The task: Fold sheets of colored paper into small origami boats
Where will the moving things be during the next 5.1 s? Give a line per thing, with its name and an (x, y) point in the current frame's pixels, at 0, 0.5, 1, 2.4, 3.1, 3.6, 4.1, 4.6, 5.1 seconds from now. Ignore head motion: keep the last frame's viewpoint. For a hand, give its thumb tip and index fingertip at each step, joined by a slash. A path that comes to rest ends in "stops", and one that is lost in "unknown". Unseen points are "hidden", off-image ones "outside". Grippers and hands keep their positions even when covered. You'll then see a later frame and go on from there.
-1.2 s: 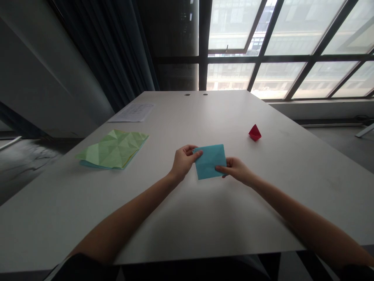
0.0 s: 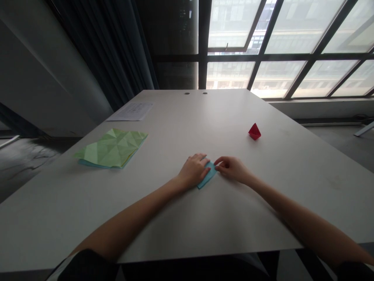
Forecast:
light blue folded origami paper: (207, 174) (208, 170) (203, 171) (209, 165) (209, 166) (209, 166) (210, 164) stops
left hand: (210, 168)/(211, 161) (214, 176)/(212, 159) (202, 188)/(199, 156) (201, 164)/(200, 157) (197, 164)/(199, 163) (195, 164)/(199, 166) (197, 168)/(197, 171) (209, 172)/(207, 169) (208, 172)/(210, 169)
right hand: (216, 168)/(215, 166) (214, 170)/(211, 167) (215, 170)/(213, 167) (219, 164)/(217, 157) (221, 165)/(220, 163) (225, 165)/(218, 166) (226, 165)/(219, 165) (218, 167)/(213, 166) (219, 168)/(212, 165)

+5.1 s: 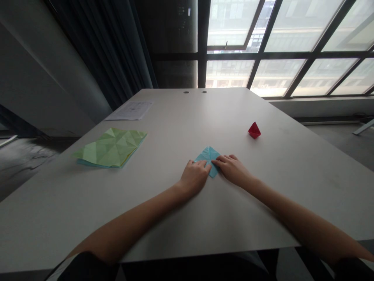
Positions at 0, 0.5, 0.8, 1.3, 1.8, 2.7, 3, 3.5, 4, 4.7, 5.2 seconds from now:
left hand: (208, 171)/(210, 168) (207, 173)/(198, 170) (205, 175)/(196, 169) (200, 161)/(197, 158) (201, 161)/(198, 152) (199, 163)/(202, 163) (202, 167)/(204, 169) (203, 174)/(204, 175) (202, 182)/(209, 176) (198, 175)/(203, 172) (196, 176)/(204, 169)
right hand: (219, 166)/(212, 164) (224, 163)/(223, 166) (221, 164)/(223, 163) (221, 164)/(221, 156) (222, 164)/(222, 157) (220, 163)/(217, 153) (220, 165)/(211, 164) (218, 169)/(207, 166) (212, 170)/(207, 168) (211, 181)/(207, 167) (222, 167)/(221, 167)

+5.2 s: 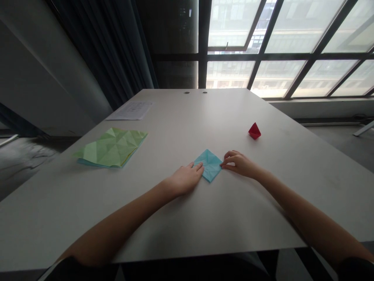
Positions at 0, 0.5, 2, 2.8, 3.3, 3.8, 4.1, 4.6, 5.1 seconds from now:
light blue folded origami paper: (209, 165) (207, 166) (207, 145) (213, 162) (211, 164) (209, 163) (210, 164) (210, 164) (213, 168)
left hand: (196, 177)/(205, 169) (193, 177)/(203, 168) (204, 151)/(201, 146) (199, 162)/(201, 159) (201, 165)/(205, 167) (204, 172)/(209, 167) (207, 167)/(204, 167) (201, 162)/(202, 160) (200, 166)/(208, 163)
right hand: (223, 167)/(221, 167) (224, 163)/(225, 164) (220, 158)/(222, 149) (224, 162)/(222, 157) (227, 164)/(220, 165) (218, 169)/(213, 165) (220, 169)/(216, 163) (217, 168)/(213, 163) (216, 169)/(216, 162)

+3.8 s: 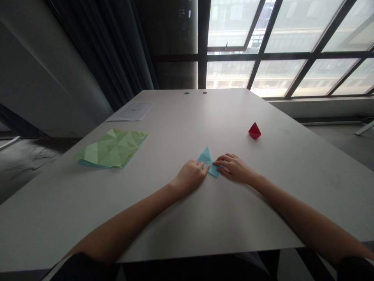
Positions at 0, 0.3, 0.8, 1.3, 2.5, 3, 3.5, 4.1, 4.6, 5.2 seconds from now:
light blue folded origami paper: (209, 163) (210, 164) (210, 164) (213, 168) (213, 169) (215, 170) (215, 177) (211, 159) stops
left hand: (204, 172)/(209, 167) (207, 168)/(204, 167) (201, 163)/(202, 160) (200, 166)/(208, 163) (201, 176)/(207, 169) (205, 174)/(204, 172) (211, 174)/(212, 175) (210, 163)/(210, 155) (216, 164)/(212, 159) (215, 166)/(210, 155)

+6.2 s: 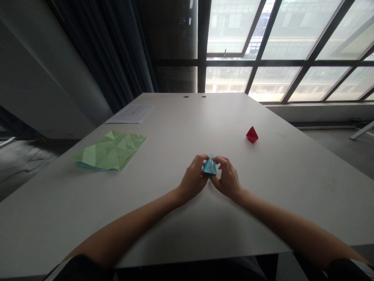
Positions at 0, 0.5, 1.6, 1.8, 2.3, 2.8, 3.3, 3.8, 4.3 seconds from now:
left hand: (207, 171)/(210, 160) (205, 170)/(210, 159) (201, 167)/(209, 155) (204, 166)/(209, 156) (200, 158)/(207, 156) (208, 172)/(202, 152) (211, 170)/(207, 161) (209, 170)/(207, 159) (210, 181)/(213, 158)
right hand: (214, 172)/(212, 160) (217, 171)/(215, 160) (215, 164)/(213, 157) (215, 164)/(211, 158) (216, 164)/(209, 155) (212, 167)/(212, 154) (216, 161)/(214, 157) stops

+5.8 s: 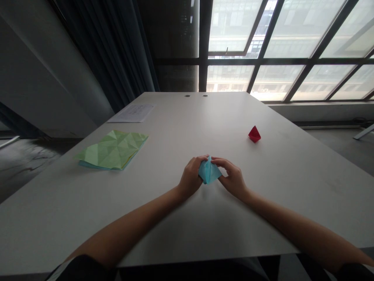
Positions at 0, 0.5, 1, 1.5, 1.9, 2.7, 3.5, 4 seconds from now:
light blue folded origami paper: (209, 171) (207, 172) (216, 168) (215, 170) (211, 166) (211, 172) (212, 170) (213, 160)
left hand: (205, 170)/(208, 161) (206, 169)/(208, 160) (214, 179)/(214, 156) (213, 170)/(209, 156) (211, 167)/(208, 158) (211, 168)/(211, 165) (221, 181)/(215, 166) (208, 161)/(207, 163)
right hand: (216, 172)/(212, 163) (215, 172)/(210, 164) (219, 166)/(216, 158) (216, 169)/(213, 160) (217, 169)/(213, 156) (216, 166)/(212, 165) (220, 160)/(219, 161) (225, 154)/(226, 159)

